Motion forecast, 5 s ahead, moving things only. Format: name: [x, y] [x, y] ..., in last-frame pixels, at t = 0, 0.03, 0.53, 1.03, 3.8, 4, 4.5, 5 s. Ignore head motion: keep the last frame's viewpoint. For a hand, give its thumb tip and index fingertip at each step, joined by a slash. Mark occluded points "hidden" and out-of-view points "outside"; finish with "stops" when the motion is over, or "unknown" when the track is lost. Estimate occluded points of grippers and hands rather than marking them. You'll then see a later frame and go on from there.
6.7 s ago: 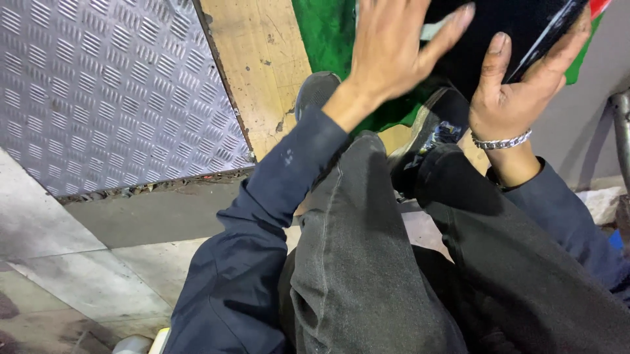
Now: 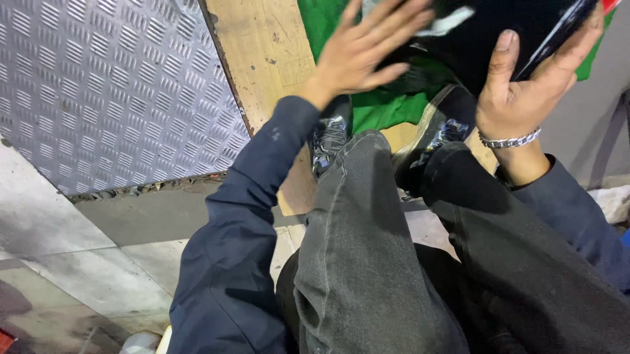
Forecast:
black plastic body panel with grey primer patch: [482, 25] [483, 26] [478, 29] [477, 29] [495, 15] [490, 19] [487, 25] [484, 25]
left hand: [411, 64]/[424, 19] [406, 63]/[418, 19] [395, 49]/[417, 18] [394, 55]/[417, 23] outside/[453, 8] [440, 17]/outside [427, 39]/outside [452, 81]/[443, 27]

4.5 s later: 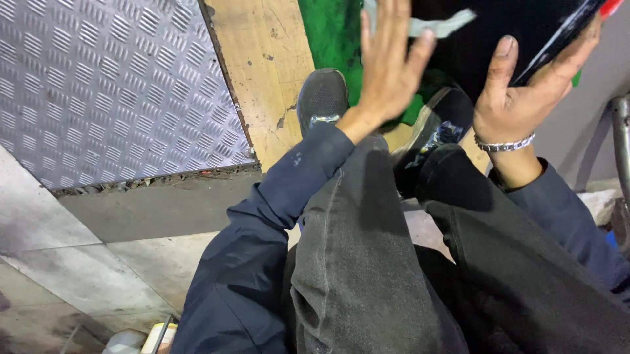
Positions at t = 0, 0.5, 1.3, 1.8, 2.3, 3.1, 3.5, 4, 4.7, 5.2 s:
black plastic body panel with grey primer patch: [487, 25] [485, 24] outside outside outside outside outside outside outside outside
dark sandpaper piece: hidden hidden [438, 32] outside outside outside [466, 62] outside outside outside
left hand: [428, 36]/outside [451, 80]/[444, 24] [467, 97]/[447, 33] [530, 98]/outside [517, 87]/outside [466, 62]/outside [465, 177]/[495, 104] [530, 243]/[613, 207] [496, 202]/[529, 168] [504, 195]/[547, 141]
right hand: [509, 42]/[598, 28] [513, 39]/[600, 29] [568, 35]/outside outside [607, 127]/outside [533, 115]/outside [565, 127]/outside [628, 166]/outside [533, 1]/[523, 9] unknown

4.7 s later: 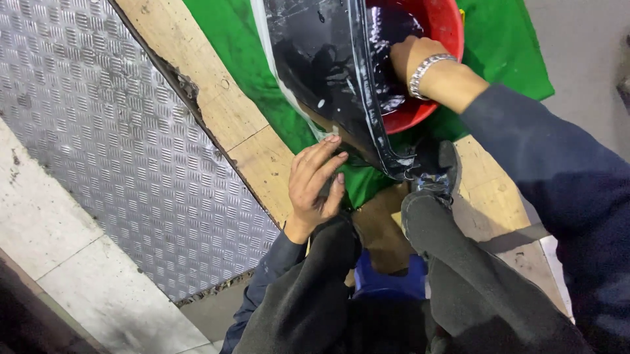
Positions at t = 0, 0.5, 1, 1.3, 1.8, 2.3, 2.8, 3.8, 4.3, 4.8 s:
black plastic body panel with grey primer patch: [325, 69] [336, 59] [351, 65] [344, 78] [350, 83] [350, 68] [367, 69] [381, 93] [374, 99] [372, 100]
dark sandpaper piece: [389, 126] [355, 111] [358, 100] [338, 123] [338, 115] [303, 98] [321, 86] [341, 126] [344, 121] [338, 120]
left hand: [346, 173]/[347, 155] [343, 169]/[330, 145] [373, 145]/[362, 107] [368, 157]/[348, 125] [374, 147]/[351, 115] [335, 115]/[310, 94] [370, 120]/[330, 86] [377, 164]/[351, 131] [378, 157]/[353, 127] [375, 157]/[348, 125]
right hand: [406, 62]/[409, 65] [380, 105]/[368, 82] [372, 115]/[381, 71] [371, 114]/[385, 69] [375, 112]/[392, 70] [383, 113]/[414, 74] [400, 126]/[415, 66] [406, 116]/[440, 63] [408, 115]/[417, 73] [404, 116]/[420, 71]

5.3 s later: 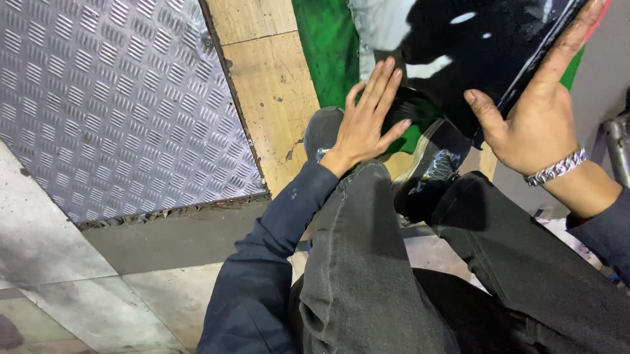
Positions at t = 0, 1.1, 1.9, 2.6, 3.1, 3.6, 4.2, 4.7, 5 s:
black plastic body panel with grey primer patch: [468, 44] [469, 46] [471, 48] [487, 25] [484, 17] [480, 22] [489, 20] [487, 20] [496, 20]
dark sandpaper piece: [388, 61] [403, 33] [396, 56] outside [413, 22] [410, 39] [416, 38] [428, 33] hidden
left hand: [410, 120]/[399, 71] [428, 93]/[421, 43] [416, 108]/[408, 62] [438, 52]/outside [433, 80]/[426, 28] [432, 93]/[424, 43] [436, 94]/[431, 43] [447, 91]/[444, 38] [473, 44]/outside
right hand: [473, 81]/[584, 23] [484, 81]/[588, 24] [482, 86]/[588, 28] [478, 96]/outside [489, 63]/[585, 24] [485, 67]/[554, 28] [493, 66]/[556, 27] [488, 66]/[559, 27] [486, 70]/[561, 34]

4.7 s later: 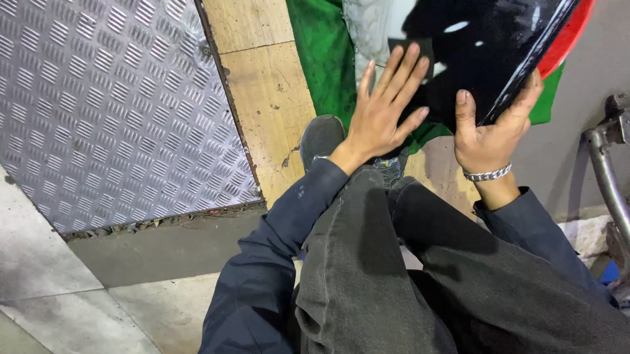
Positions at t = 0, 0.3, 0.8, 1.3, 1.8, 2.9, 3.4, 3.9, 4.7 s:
dark sandpaper piece: [411, 56] hidden hidden hidden hidden hidden [416, 33] [384, 69] [397, 67]
left hand: [428, 109]/[425, 61] [451, 67]/[449, 14] [449, 55]/[446, 4] [443, 57]/[432, 6] [444, 67]/[433, 13] [441, 67]/[425, 12] [442, 90]/[431, 34] [400, 116]/[395, 74] [414, 120]/[408, 74]
right hand: [464, 88]/[524, 57] [463, 91]/[527, 62] [462, 87]/[496, 56] [462, 90]/[489, 57] [460, 92]/[486, 61] stops

